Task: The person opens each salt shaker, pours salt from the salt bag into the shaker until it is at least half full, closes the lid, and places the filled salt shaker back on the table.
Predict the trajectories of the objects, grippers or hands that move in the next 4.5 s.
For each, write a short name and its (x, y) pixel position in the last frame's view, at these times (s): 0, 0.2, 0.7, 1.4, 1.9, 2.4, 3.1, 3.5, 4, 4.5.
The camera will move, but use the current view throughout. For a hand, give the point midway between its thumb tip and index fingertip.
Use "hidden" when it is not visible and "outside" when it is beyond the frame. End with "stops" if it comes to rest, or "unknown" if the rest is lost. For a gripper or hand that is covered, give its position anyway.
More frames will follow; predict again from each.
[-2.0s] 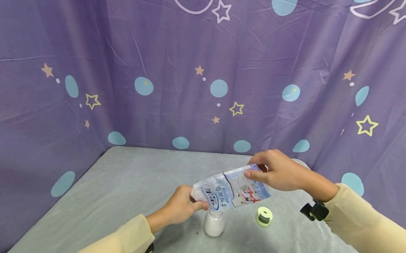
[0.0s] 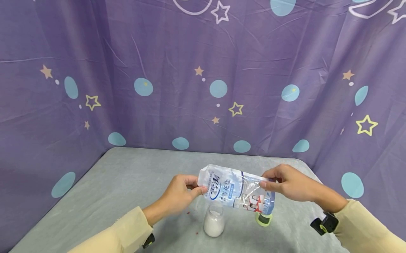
blue and white salt bag: (237, 190) (237, 190) (235, 189) (231, 186) (228, 182) (227, 178) (225, 176) (224, 178) (225, 180) (224, 183)
left hand: (201, 192) (199, 190) (201, 182) (202, 173) (204, 168) (207, 163) (211, 160) (214, 160) (218, 162) (218, 164)
right hand: (256, 188) (256, 190) (253, 196) (246, 196) (243, 193) (239, 189) (234, 191) (230, 192) (228, 197) (227, 202)

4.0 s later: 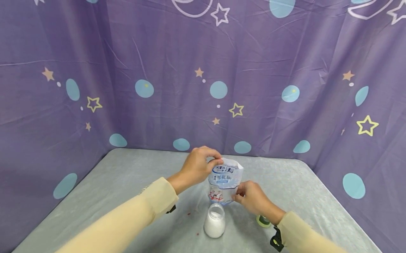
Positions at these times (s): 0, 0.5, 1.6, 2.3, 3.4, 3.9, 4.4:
left hand: (218, 163) (218, 164) (219, 164) (206, 168) (191, 187) (189, 195) (188, 198)
right hand: (228, 198) (228, 203) (227, 201) (231, 195) (236, 196) (241, 200) (246, 203)

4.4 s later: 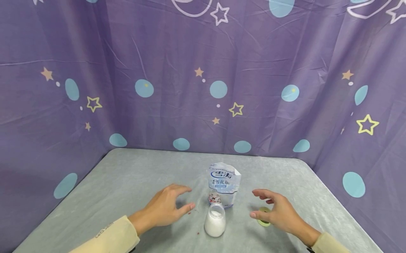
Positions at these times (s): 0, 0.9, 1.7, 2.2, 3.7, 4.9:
light green shaker lid: (264, 216) (264, 216) (265, 216) (264, 215) (255, 215) (247, 214)
left hand: (189, 197) (188, 199) (186, 204) (187, 209) (200, 218) (210, 221)
right hand: (246, 202) (256, 210) (259, 218) (258, 217) (248, 215) (241, 216)

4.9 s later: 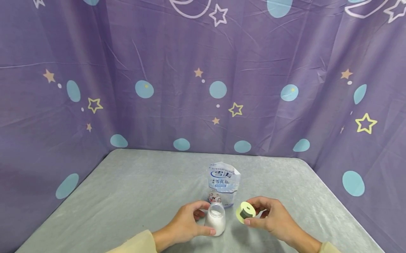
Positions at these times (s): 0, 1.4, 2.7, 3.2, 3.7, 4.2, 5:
light green shaker lid: (246, 212) (233, 208) (221, 205) (219, 205) (218, 207) (221, 207) (228, 209)
left hand: (210, 220) (213, 220) (214, 222) (214, 222) (214, 224) (216, 222) (219, 222)
right hand: (240, 215) (227, 209) (214, 206) (211, 207) (210, 209) (214, 209) (222, 211)

